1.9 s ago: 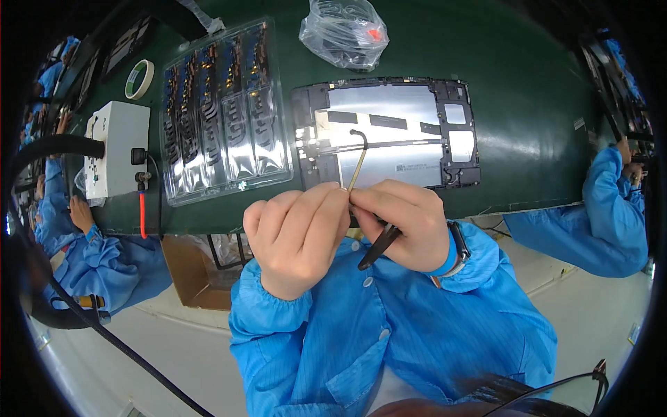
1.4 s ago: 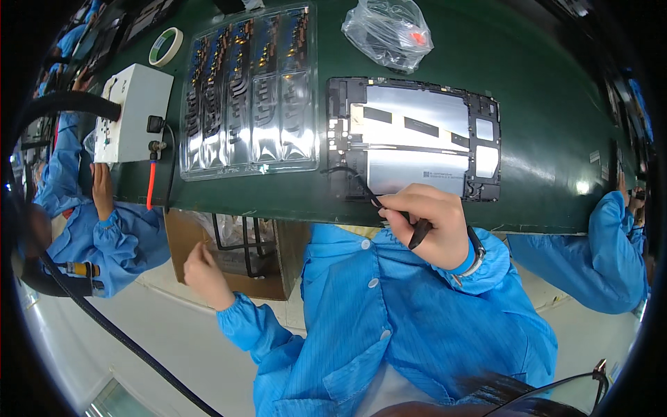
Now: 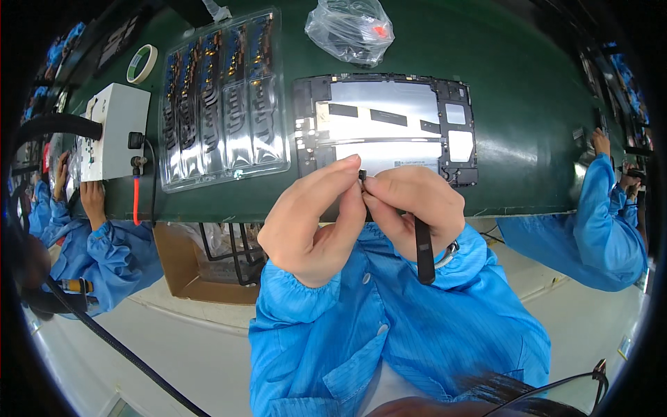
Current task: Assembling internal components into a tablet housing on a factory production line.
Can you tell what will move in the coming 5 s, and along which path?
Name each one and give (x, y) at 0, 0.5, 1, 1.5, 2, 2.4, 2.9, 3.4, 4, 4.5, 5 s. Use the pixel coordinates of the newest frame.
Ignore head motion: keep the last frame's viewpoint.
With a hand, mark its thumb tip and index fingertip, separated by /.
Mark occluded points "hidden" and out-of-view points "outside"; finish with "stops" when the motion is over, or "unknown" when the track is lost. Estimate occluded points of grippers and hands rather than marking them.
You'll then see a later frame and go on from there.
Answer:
black tweezers: (423, 246) (478, 226) (489, 209) (510, 107) (401, 121) (398, 121) (483, 70) (502, 89) (485, 98) (473, 94) (504, 91)
open tablet housing: (388, 130) (388, 130) (388, 130) (388, 130) (388, 130) (388, 130) (388, 130) (388, 130) (388, 130) (400, 133) (401, 131)
black flex cable with small circuit board: (363, 178) (420, 190) (434, 177) (470, 75) (457, 79) (448, 83) (436, 87) stops
left hand: (350, 180)/(345, 167) (285, 197)/(288, 191) (233, 180)/(232, 174) (301, 155)/(300, 139) (362, 70)/(381, 50) (364, 76)/(386, 53) (381, 95)/(405, 77) (358, 101)/(391, 83) (368, 100)/(389, 88) (383, 113)/(384, 108) (380, 107)/(395, 94)
right hand: (365, 204)/(369, 184) (418, 197)/(421, 182) (433, 182)/(433, 167) (486, 89)/(480, 73) (411, 101)/(400, 85) (408, 102)/(400, 85) (467, 72)/(470, 74) (472, 91)/(471, 80) (464, 102)/(466, 90) (459, 97)/(463, 86) (482, 82)/(485, 60)

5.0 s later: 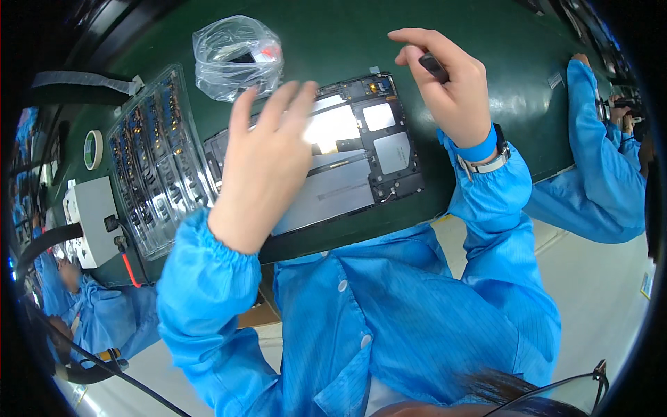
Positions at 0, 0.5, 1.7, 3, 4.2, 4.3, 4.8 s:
black tweezers: (434, 68) (327, 125) hidden (429, 116) outside outside (350, 79)
open tablet housing: (321, 156) (302, 170) (371, 347) (287, 178) outside outside outside
left hand: (290, 139)/(304, 117) (311, 270)/(321, 233) (396, 257)/(445, 248) (269, 248)/(238, 226) (377, 152)/(392, 137) (372, 155)/(388, 140) (314, 106)/(271, 62)
right hand: (403, 66)/(398, 37) (335, 107)/(302, 98) (412, 50)/(366, 6) (418, 122)/(419, 96) outside outside (339, 95)/(341, 75)

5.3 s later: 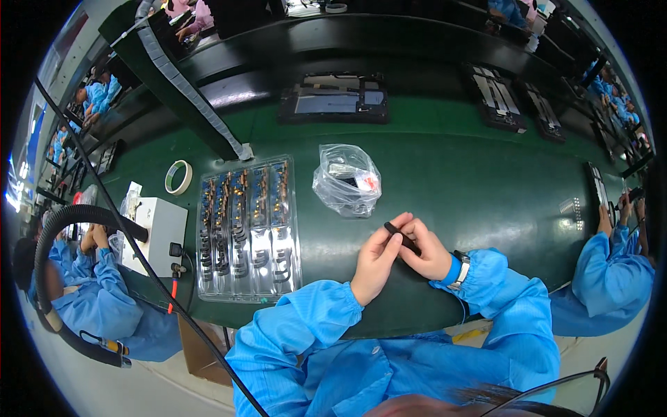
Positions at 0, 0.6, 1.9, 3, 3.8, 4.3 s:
black tweezers: (402, 239) (384, 245) (381, 247) (378, 240) (373, 243) (379, 236)
left hand: (399, 239)/(403, 213) (385, 233)/(395, 213) (394, 239)/(401, 217) (389, 237)/(394, 213) (386, 237)/(390, 210) (384, 235)/(389, 209)
right hand: (398, 248)/(397, 234) (395, 247)/(390, 240) (402, 241)/(398, 228) (402, 238)/(399, 223) (403, 244)/(396, 231) (406, 232)/(400, 227)

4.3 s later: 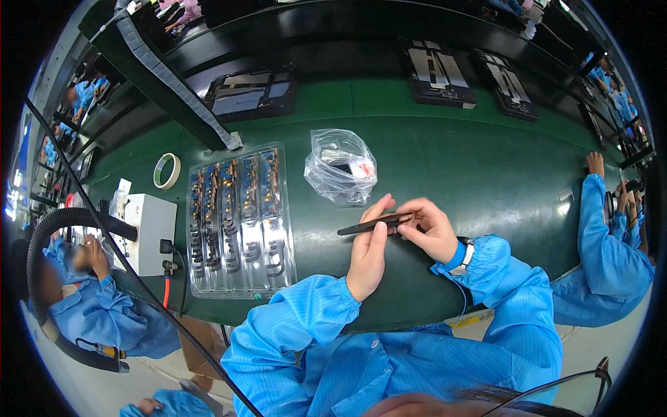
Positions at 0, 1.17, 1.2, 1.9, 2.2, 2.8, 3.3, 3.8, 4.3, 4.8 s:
black tweezers: (375, 224) (378, 223) (378, 223) (388, 217) (381, 217) stops
right hand: (403, 220)/(397, 214) (403, 235)/(398, 219) (404, 240)/(397, 224) (407, 219)/(401, 223) (406, 225)/(403, 211) (405, 216)/(399, 210) (403, 234)/(397, 220) (400, 225)/(398, 212) (404, 230)/(399, 221) (404, 224)/(398, 230)

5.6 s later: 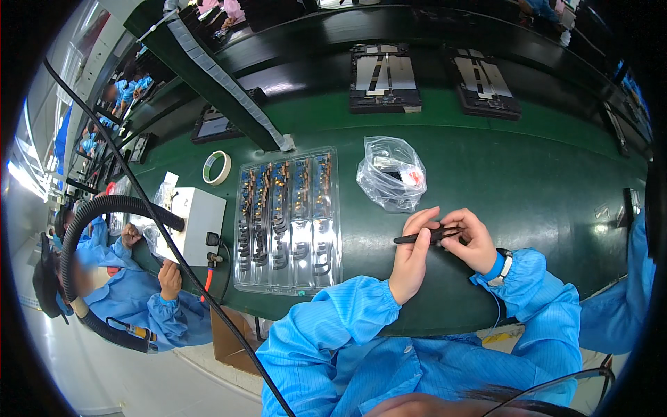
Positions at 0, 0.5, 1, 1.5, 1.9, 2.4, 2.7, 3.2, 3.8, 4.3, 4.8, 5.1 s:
black tweezers: (427, 236) (429, 231) (426, 231) (485, 175) (463, 112) (494, 238) (510, 233) (531, 224) (540, 289) (427, 166) (421, 171) (419, 171)
open tablet housing: (484, 83) (484, 83) (484, 83) (484, 83) (447, 76) (471, 182) (459, 250) (445, 259) (425, 273) stops
left hand: (426, 230)/(434, 210) (422, 229)/(434, 209) (422, 231)/(433, 211) (446, 244)/(427, 201) (449, 247)/(449, 212) (445, 254)/(455, 228) (445, 353)/(463, 356) (415, 340)/(405, 307) (380, 303)/(374, 264) (413, 221)/(401, 194) stops
right hand: (448, 226)/(443, 228) (446, 239)/(444, 234) (443, 245)/(440, 233) (476, 166)/(473, 159) (465, 104)/(455, 88) (507, 221)/(498, 199) (455, 295)/(451, 286) (516, 235)/(519, 204) (518, 286)/(520, 271) (402, 171)/(397, 161) (405, 182)/(402, 172) (403, 185)/(400, 174)

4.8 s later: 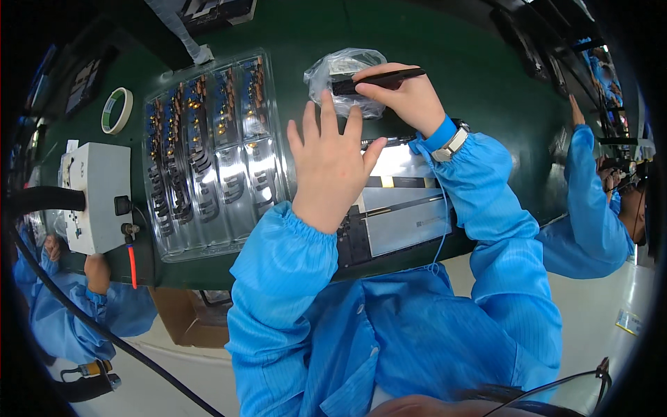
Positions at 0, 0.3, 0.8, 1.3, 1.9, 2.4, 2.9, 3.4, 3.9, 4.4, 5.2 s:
black tweezers: (384, 77) (382, 78) (497, 151) (508, 260) (198, 332) (242, 334) (308, 330) (452, 121) (449, 133) stops
tiny black component: hidden hidden (400, 129) (428, 249) (175, 355) hidden hidden hidden (400, 138) stops
left hand: (376, 140)/(354, 110) (378, 138)/(355, 106) (389, 189)/(369, 116) (426, 361)/(400, 220) (160, 325)/(149, 297) (134, 359)/(118, 339) (157, 317)/(142, 272) (393, 147)/(392, 132) (393, 151)/(400, 132) (391, 153)/(398, 112) (391, 152)/(401, 112)
right hand: (363, 90)/(358, 79) (360, 93)/(355, 80) (448, 150)/(442, 126) (467, 263)/(473, 244) (192, 350)/(180, 343) (129, 344)/(132, 342) (295, 338)/(275, 328) (424, 128)/(419, 120) (424, 143)/(420, 130) stops

